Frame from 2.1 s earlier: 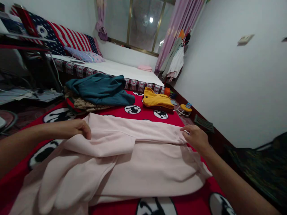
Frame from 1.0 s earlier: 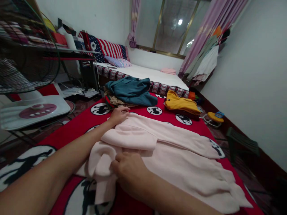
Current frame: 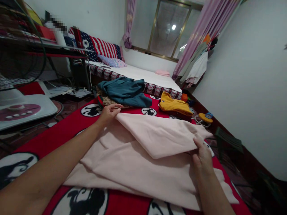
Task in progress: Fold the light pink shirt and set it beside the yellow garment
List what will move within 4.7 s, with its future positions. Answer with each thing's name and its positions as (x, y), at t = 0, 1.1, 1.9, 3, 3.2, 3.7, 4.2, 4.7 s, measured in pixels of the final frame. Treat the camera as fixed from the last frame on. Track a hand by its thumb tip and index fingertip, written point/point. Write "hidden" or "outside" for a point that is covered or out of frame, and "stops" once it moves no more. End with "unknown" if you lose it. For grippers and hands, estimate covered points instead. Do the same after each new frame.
light pink shirt: (150, 155) (151, 159) (150, 158) (152, 138) (155, 141) (156, 143) (156, 143) (153, 142)
left hand: (121, 110)/(123, 108) (142, 134)/(145, 128) (130, 122)/(130, 116) (142, 109)/(140, 104) (154, 132)/(155, 122) unknown
right hand: (193, 138)/(194, 135) (166, 141)/(166, 135) (168, 141)/(169, 135) (191, 125)/(201, 117) (169, 131)/(171, 123) (167, 135)/(168, 129) stops

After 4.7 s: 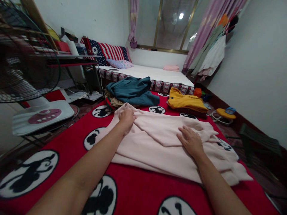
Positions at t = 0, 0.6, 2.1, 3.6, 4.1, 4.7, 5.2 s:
light pink shirt: (162, 142) (162, 143) (153, 142) (153, 142) (153, 142) (151, 136) (168, 138)
left hand: (136, 116)/(132, 115) (151, 121)/(153, 118) (162, 147)/(166, 134) (164, 124)/(162, 130) (164, 129)/(166, 133) (168, 151)/(176, 147) (191, 161)/(201, 152)
right hand: (179, 133)/(179, 129) (178, 134)/(179, 128) (215, 147)/(221, 145) (200, 133)/(196, 134) (197, 132)/(197, 134) (207, 129)/(217, 136) (236, 135)/(237, 142)

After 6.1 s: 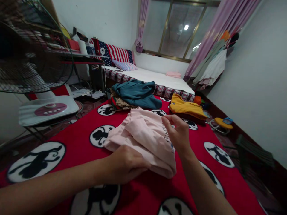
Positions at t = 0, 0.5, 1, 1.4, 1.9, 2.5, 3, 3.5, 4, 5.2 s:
light pink shirt: (146, 139) (146, 135) (145, 139) (144, 140) (138, 133) (140, 135) (141, 135) (141, 136) (152, 145) (151, 146)
left hand: (145, 167)/(150, 169) (134, 141)/(142, 136) (135, 132)/(131, 125) (133, 130)/(134, 126) (126, 125)/(131, 124) (123, 141)/(126, 144) (145, 121)/(148, 116) (138, 115)/(135, 105) (145, 124)/(144, 113) (143, 129)/(136, 117)
right hand: (162, 119)/(160, 120) (144, 156)/(144, 152) (154, 124)/(159, 110) (158, 114)/(159, 116) (155, 123)/(154, 120) (155, 158)/(157, 161) (139, 158)/(140, 139) (154, 137)/(163, 126) unknown

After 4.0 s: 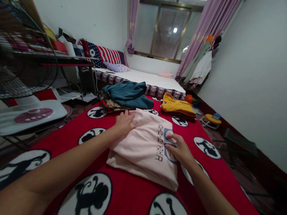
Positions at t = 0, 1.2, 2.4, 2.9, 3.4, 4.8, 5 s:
light pink shirt: (144, 145) (143, 146) (149, 139) (151, 142) (170, 119) (175, 137) (174, 138)
left hand: (136, 124)/(135, 114) (134, 130)/(127, 118) (124, 153)/(128, 134) (130, 163)/(140, 143) (145, 118)/(145, 105) (151, 135)/(151, 129) (152, 139)/(152, 134)

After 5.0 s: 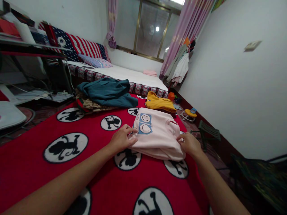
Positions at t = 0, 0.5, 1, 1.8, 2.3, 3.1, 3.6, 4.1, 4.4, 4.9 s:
light pink shirt: (158, 134) (156, 134) (156, 132) (158, 135) (155, 137) (155, 136) (156, 90) (160, 103) stops
left hand: (137, 138)/(137, 132) (136, 146)/(143, 141) (139, 138)/(134, 142) (151, 121)/(149, 115) (149, 124)/(147, 116) (139, 123)/(139, 118) (131, 116)/(130, 112) (135, 118)/(134, 114) (136, 120)/(136, 115) (136, 123)/(137, 118)
right hand: (180, 139)/(176, 138) (161, 123)/(162, 118) (152, 132)/(153, 132) (151, 127)/(150, 123) (154, 124)/(156, 118) (164, 134)/(171, 125) (163, 71)/(164, 66) (165, 97)/(169, 93) (159, 104)/(163, 102) (155, 120)/(159, 117)

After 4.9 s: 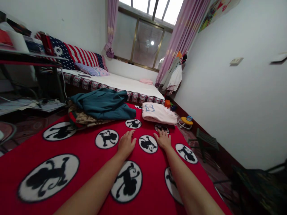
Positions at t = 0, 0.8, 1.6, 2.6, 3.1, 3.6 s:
teal garment: (104, 104) (104, 104) (112, 108) (126, 151) stops
left hand: (134, 138)/(135, 132) (137, 146)/(139, 144) (110, 110)/(109, 108) (138, 143)/(135, 131) stops
right hand: (154, 134)/(158, 129) (158, 144)/(158, 141) (158, 143)/(158, 141) (160, 141)/(158, 147) stops

